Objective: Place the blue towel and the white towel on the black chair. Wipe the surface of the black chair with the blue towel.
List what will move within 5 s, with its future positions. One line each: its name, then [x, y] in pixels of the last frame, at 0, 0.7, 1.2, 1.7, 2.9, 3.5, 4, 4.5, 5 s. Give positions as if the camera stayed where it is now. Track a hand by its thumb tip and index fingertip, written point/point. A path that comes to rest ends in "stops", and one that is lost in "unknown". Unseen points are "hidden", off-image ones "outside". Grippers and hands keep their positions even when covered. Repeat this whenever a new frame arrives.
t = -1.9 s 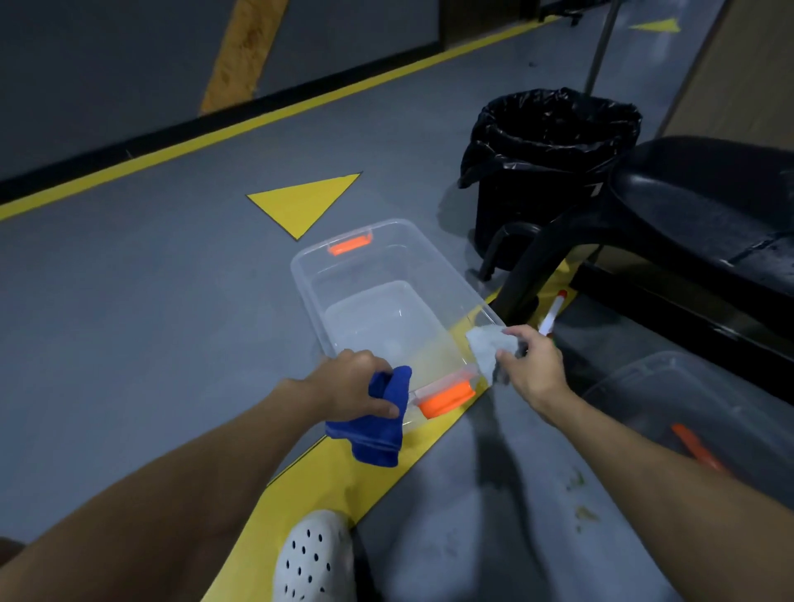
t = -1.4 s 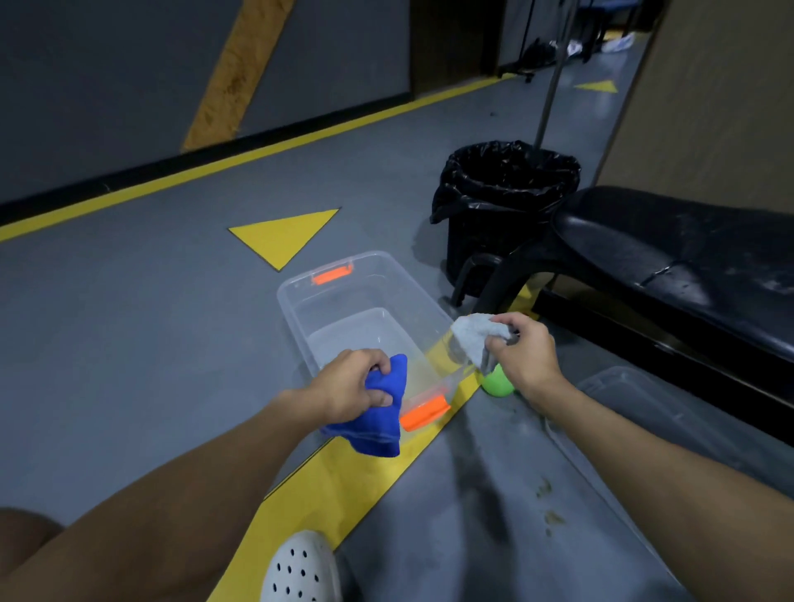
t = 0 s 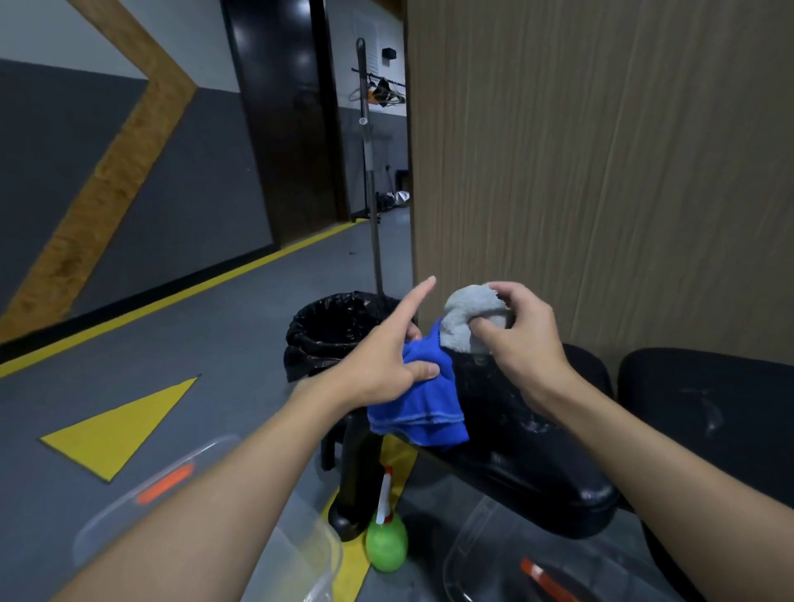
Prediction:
blue towel: [422, 397] [424, 414] [422, 387] [443, 384] [470, 421] [493, 365] [493, 418] [506, 379] [520, 372]
white towel: [471, 317] [437, 333] [408, 311] [396, 356] [435, 363] stops
left hand: [437, 365]/[440, 274] [428, 335]/[433, 327] [397, 305]/[399, 304] [391, 354]/[387, 343] [429, 353]/[444, 353] [429, 353]/[442, 353] [431, 354]/[443, 348] [436, 358]/[448, 355] [435, 358]/[448, 358]
right hand: [474, 319]/[474, 290] [422, 349]/[457, 331] [447, 364]/[459, 308] [403, 397]/[414, 363] [440, 441]/[448, 407] [460, 346]/[475, 343] [464, 431]/[471, 386] [471, 377]/[480, 357] [490, 373]/[499, 360]

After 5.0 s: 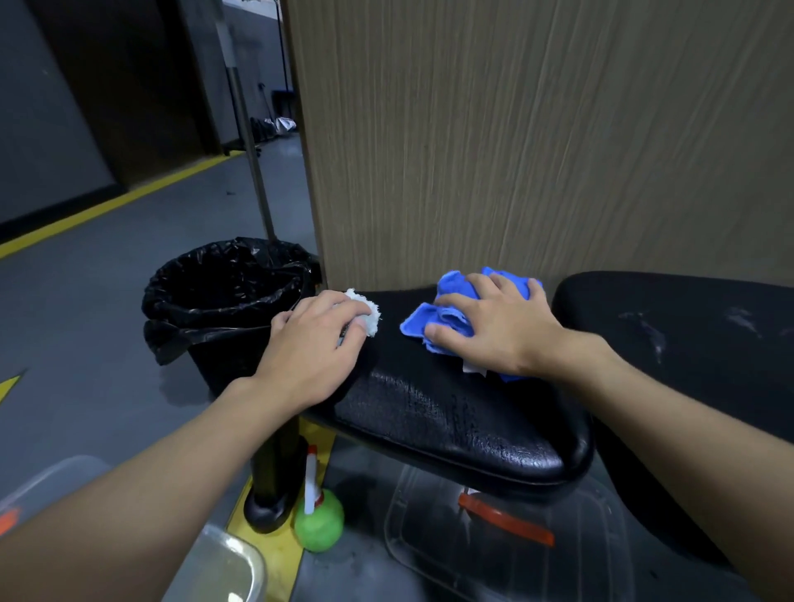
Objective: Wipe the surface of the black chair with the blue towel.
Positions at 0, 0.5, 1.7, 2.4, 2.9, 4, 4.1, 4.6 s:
blue towel: [464, 318] [493, 382] [445, 313] [401, 345] [498, 363] [453, 394] [437, 394] [537, 429]
white towel: [362, 314] [348, 316] [338, 311] [343, 316] [345, 315] [339, 304] [345, 305] [313, 327]
left hand: [359, 316]/[374, 312] [346, 320]/[355, 306] [326, 312]/[337, 297] [328, 302]/[348, 302] [331, 307]/[348, 296] [359, 322]/[366, 326] [355, 319]/[364, 326] [422, 331]/[426, 329]
right hand: [432, 326]/[434, 305] [460, 403]/[450, 348] [411, 317]/[411, 296] [357, 376]/[360, 333] [460, 387]/[463, 340] [404, 478]/[411, 400] [390, 470]/[398, 393] [494, 493]/[515, 418]

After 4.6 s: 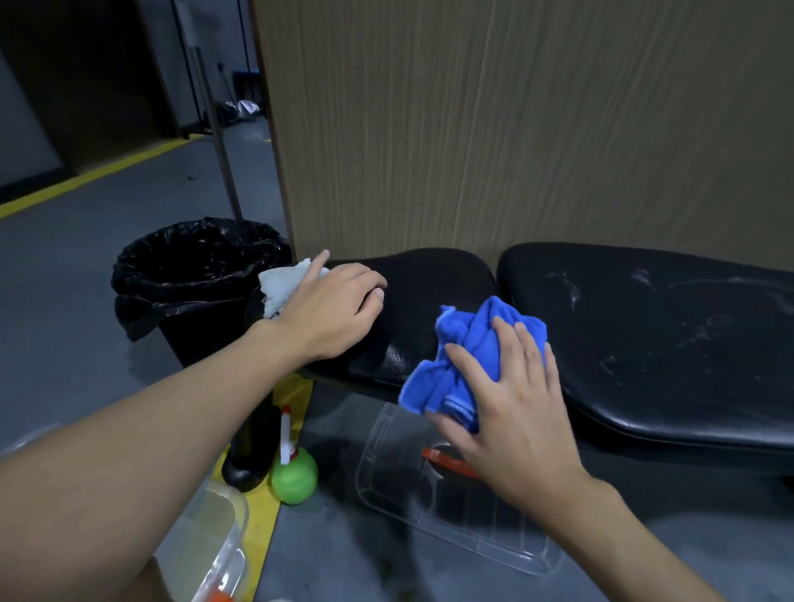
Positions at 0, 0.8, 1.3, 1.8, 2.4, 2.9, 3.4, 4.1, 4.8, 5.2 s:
blue towel: [471, 360] [450, 270] [382, 266] [421, 269] [495, 318] [588, 340] [534, 275] [563, 296] [615, 334] [564, 265]
left hand: [378, 286]/[384, 288] [391, 289]/[385, 287] [387, 307]/[375, 284] [403, 303]/[381, 291] [462, 239]/[463, 239] [507, 288]/[509, 286] [511, 288]/[505, 277] [514, 285]/[509, 280] [533, 300]/[531, 286] [554, 310]/[534, 291]
right hand: [437, 410]/[455, 354] [426, 262]/[432, 246] [355, 265]/[360, 262] [403, 278]/[394, 265] [489, 334]/[466, 303] [572, 364]/[533, 317] [515, 280]/[504, 266] [548, 309]/[533, 283] [603, 349]/[567, 305] [553, 267]/[540, 251]

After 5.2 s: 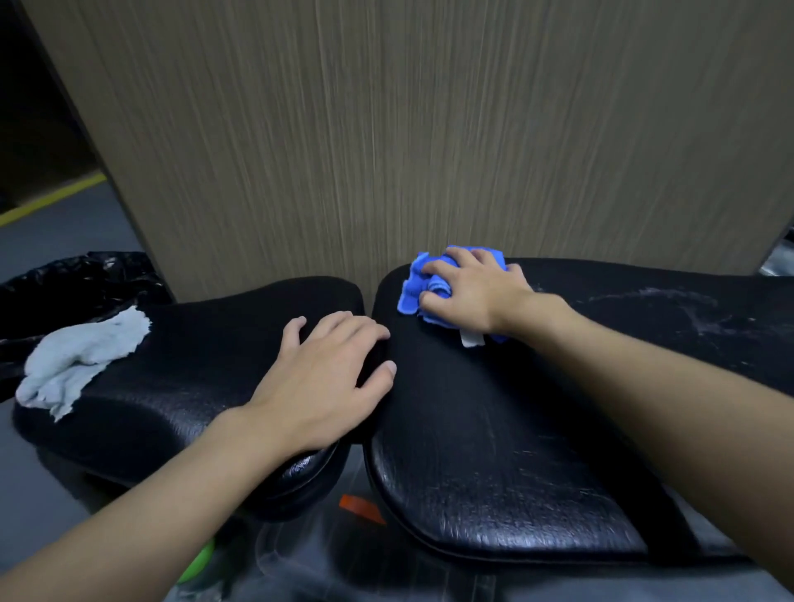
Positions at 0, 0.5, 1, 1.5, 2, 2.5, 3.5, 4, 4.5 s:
blue towel: [447, 289] [462, 329] [508, 460] [485, 321] [485, 285] [554, 447] [526, 272] [585, 363] [644, 418]
left hand: [391, 362]/[392, 331] [393, 360]/[392, 335] [414, 354]/[426, 336] [421, 352]/[426, 333] [422, 355]/[427, 339] [424, 358]/[428, 333] [516, 364]/[486, 337] [509, 362]/[491, 336] [517, 358]/[527, 319]
right hand: [429, 294]/[423, 273] [440, 349]/[433, 311] [464, 517]/[453, 397] [457, 336]/[451, 298] [464, 296]/[459, 275] [533, 498]/[499, 403] [508, 276]/[501, 257] [563, 387]/[534, 339] [635, 446]/[572, 377]

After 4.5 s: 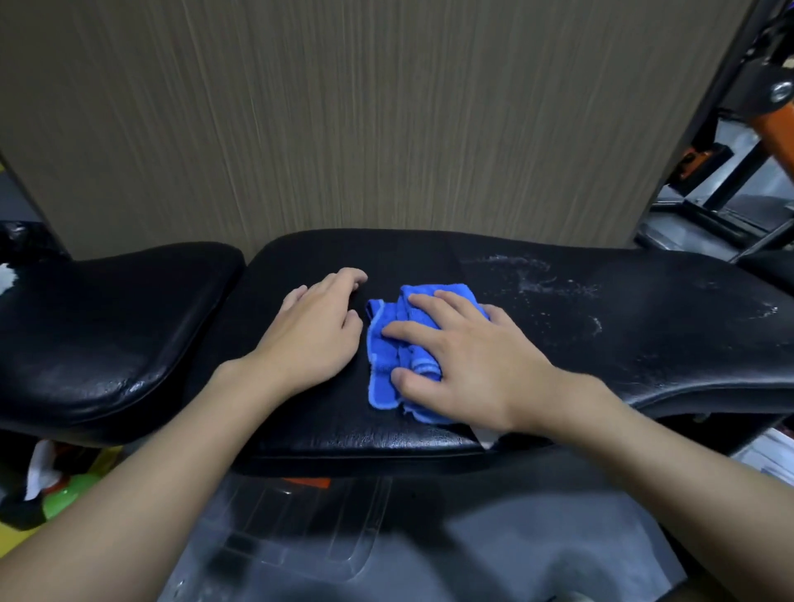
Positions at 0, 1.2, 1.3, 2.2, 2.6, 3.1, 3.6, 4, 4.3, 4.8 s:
blue towel: [422, 350] [459, 337] [472, 368] [466, 245] [502, 320] [523, 324] [510, 248] [559, 315] [583, 351] [557, 252]
left hand: [347, 308]/[364, 276] [378, 317]/[383, 297] [384, 311]/[394, 292] [427, 312]/[420, 292] [423, 314]/[417, 291] [444, 297]/[456, 286] [475, 311]/[470, 281] [476, 312]/[469, 283] [506, 299]/[507, 275] [510, 298]/[512, 278]
right hand: [395, 368]/[381, 321] [433, 359]/[423, 316] [447, 392]/[431, 341] [448, 249]/[447, 235] [474, 335]/[468, 295] [499, 333]/[488, 293] [492, 249]/[490, 235] [537, 328]/[522, 292] [565, 370]/[542, 330] [540, 254]/[534, 238]

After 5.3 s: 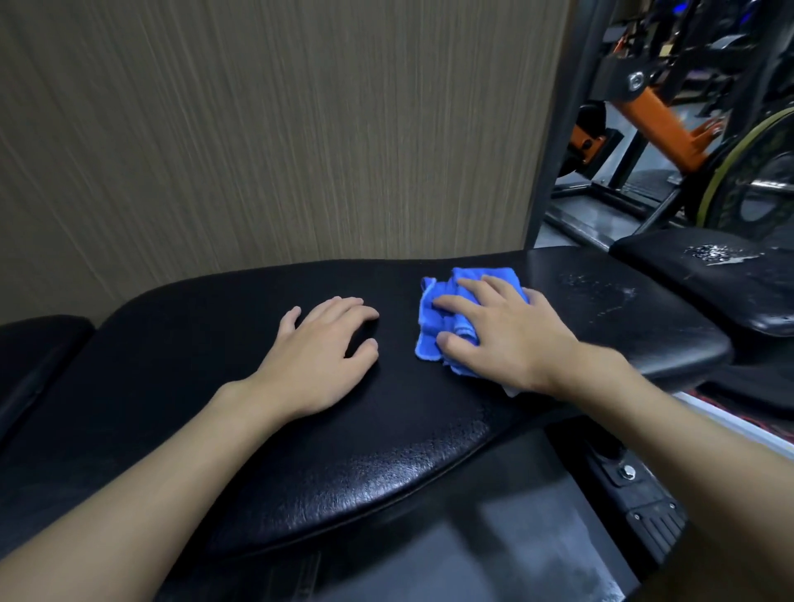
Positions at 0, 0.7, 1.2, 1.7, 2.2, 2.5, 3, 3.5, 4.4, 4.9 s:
blue towel: [464, 318] [483, 285] [504, 288] [561, 331] [537, 255] [555, 272] [620, 325] [571, 255] [648, 314] [577, 259]
left hand: [373, 335]/[380, 308] [434, 323]/[436, 294] [436, 326]/[440, 298] [493, 302]/[505, 290] [500, 302]/[504, 288] [500, 303]/[504, 289] [499, 303]/[503, 286] [501, 301]/[507, 287] [494, 302]/[496, 287] [453, 300]/[452, 272]
right hand: [441, 331]/[434, 296] [465, 291]/[458, 268] [484, 296]/[477, 274] [546, 342]/[520, 303] [522, 257]/[515, 242] [538, 277]/[529, 256] [610, 337]/[579, 300] [559, 255]/[550, 241] [633, 321]/[614, 288] [550, 250]/[554, 235]

